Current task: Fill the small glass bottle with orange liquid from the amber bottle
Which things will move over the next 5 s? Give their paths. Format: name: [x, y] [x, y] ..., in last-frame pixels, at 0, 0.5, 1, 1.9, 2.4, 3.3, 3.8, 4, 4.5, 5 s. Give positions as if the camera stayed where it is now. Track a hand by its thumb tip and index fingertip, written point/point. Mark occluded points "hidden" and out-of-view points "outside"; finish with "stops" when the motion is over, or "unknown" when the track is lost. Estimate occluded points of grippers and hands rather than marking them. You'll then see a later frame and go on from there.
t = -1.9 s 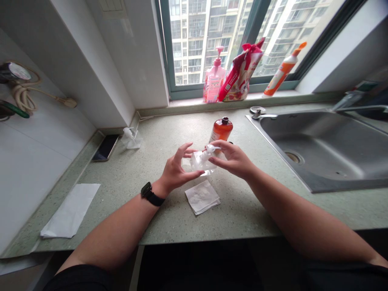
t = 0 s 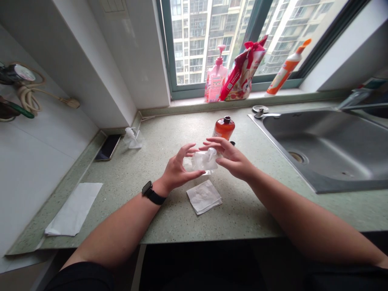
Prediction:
clear square pump bottle: [204, 160] [200, 158] [200, 157] [204, 161] [202, 161] [200, 163] [200, 160] [193, 153] [201, 162] [229, 149]
left hand: [205, 174]/[196, 145] [203, 170]/[192, 142] [204, 170]/[192, 141] [207, 176]/[196, 143] [207, 176]/[196, 143] [208, 178]/[200, 147] [206, 176]/[196, 148] [198, 167]/[185, 140] [206, 177]/[195, 147] [206, 179]/[199, 147]
right hand: [213, 160]/[207, 143] [218, 152]/[215, 137] [213, 157]/[209, 140] [208, 164]/[203, 156] [206, 162]/[203, 156] [204, 165]/[204, 161] [203, 165]/[200, 151] [205, 163]/[201, 147] [203, 164]/[201, 157] [232, 146]/[227, 138]

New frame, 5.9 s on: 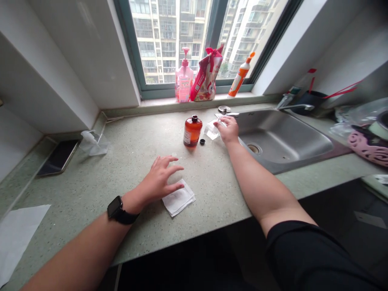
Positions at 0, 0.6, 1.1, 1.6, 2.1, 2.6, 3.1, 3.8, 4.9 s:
clear square glass bottle: [96, 146] [96, 146] [96, 146] [96, 146] [96, 146] [96, 146] [96, 146] [91, 140] [165, 164]
white pump head with tube: [88, 137] [88, 137] [88, 137] [88, 137] [88, 137] [88, 137] [90, 134] [94, 132] [179, 157]
folded white tissue: [179, 198] [179, 199] [178, 200] [177, 200] [174, 204] stops
left hand: [182, 186]/[184, 172] [179, 182]/[178, 185] [179, 183]/[176, 187] [180, 183]/[177, 185] [184, 189]/[178, 189] [181, 181]/[177, 171] [82, 130]/[57, 124] [105, 143]/[79, 130] [170, 171]/[171, 148]
right hand: [214, 123]/[217, 120] [215, 123]/[219, 121] [210, 131]/[217, 123] [208, 130]/[216, 122] [208, 131]/[217, 122] [210, 130]/[217, 118] [206, 133]/[203, 132] [186, 151]/[182, 153] [174, 162]/[179, 158]

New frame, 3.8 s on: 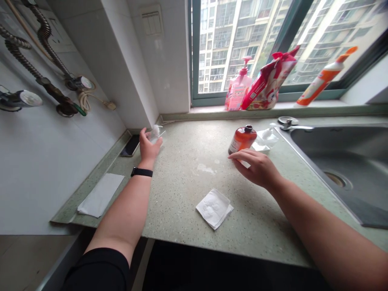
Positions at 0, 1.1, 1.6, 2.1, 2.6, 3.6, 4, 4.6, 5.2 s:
clear square glass bottle: [153, 137] [211, 168] [211, 167] [210, 167] [210, 165] [208, 164] [204, 159] stops
white pump head with tube: [156, 130] [225, 165] [226, 162] [226, 161] [227, 159] [228, 160] [231, 157] [238, 159] [274, 155]
left hand: [161, 140]/[148, 128] [213, 176]/[219, 154] [213, 174]/[217, 153] [216, 175]/[215, 152] [217, 174]/[214, 151] [213, 173]/[214, 150] [206, 166]/[207, 145] stops
right hand: [234, 160]/[228, 161] [218, 168]/[223, 166] [220, 169]/[222, 149] [219, 169]/[226, 143] [221, 167]/[228, 142] [224, 164]/[226, 159] [232, 161]/[233, 157] [237, 162]/[237, 159] [274, 159]/[275, 160]

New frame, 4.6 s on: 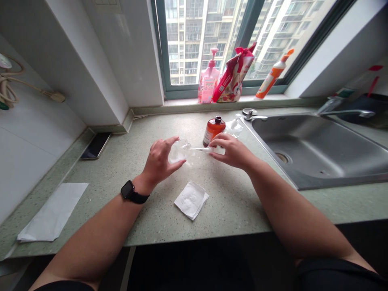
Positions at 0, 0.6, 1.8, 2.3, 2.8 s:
clear square glass bottle: [179, 153] [180, 151] [179, 151] [180, 152] [174, 141]
white pump head with tube: [212, 150] [240, 143] [239, 147] hidden hidden
left hand: [184, 160]/[180, 138] [184, 160]/[179, 138] [184, 160]/[180, 138] [187, 161]/[178, 138] [176, 147]/[161, 131]
right hand: [210, 153]/[210, 150] [240, 146]/[241, 148] [238, 147]/[238, 146] [218, 138]/[226, 125] [212, 140]/[224, 123]

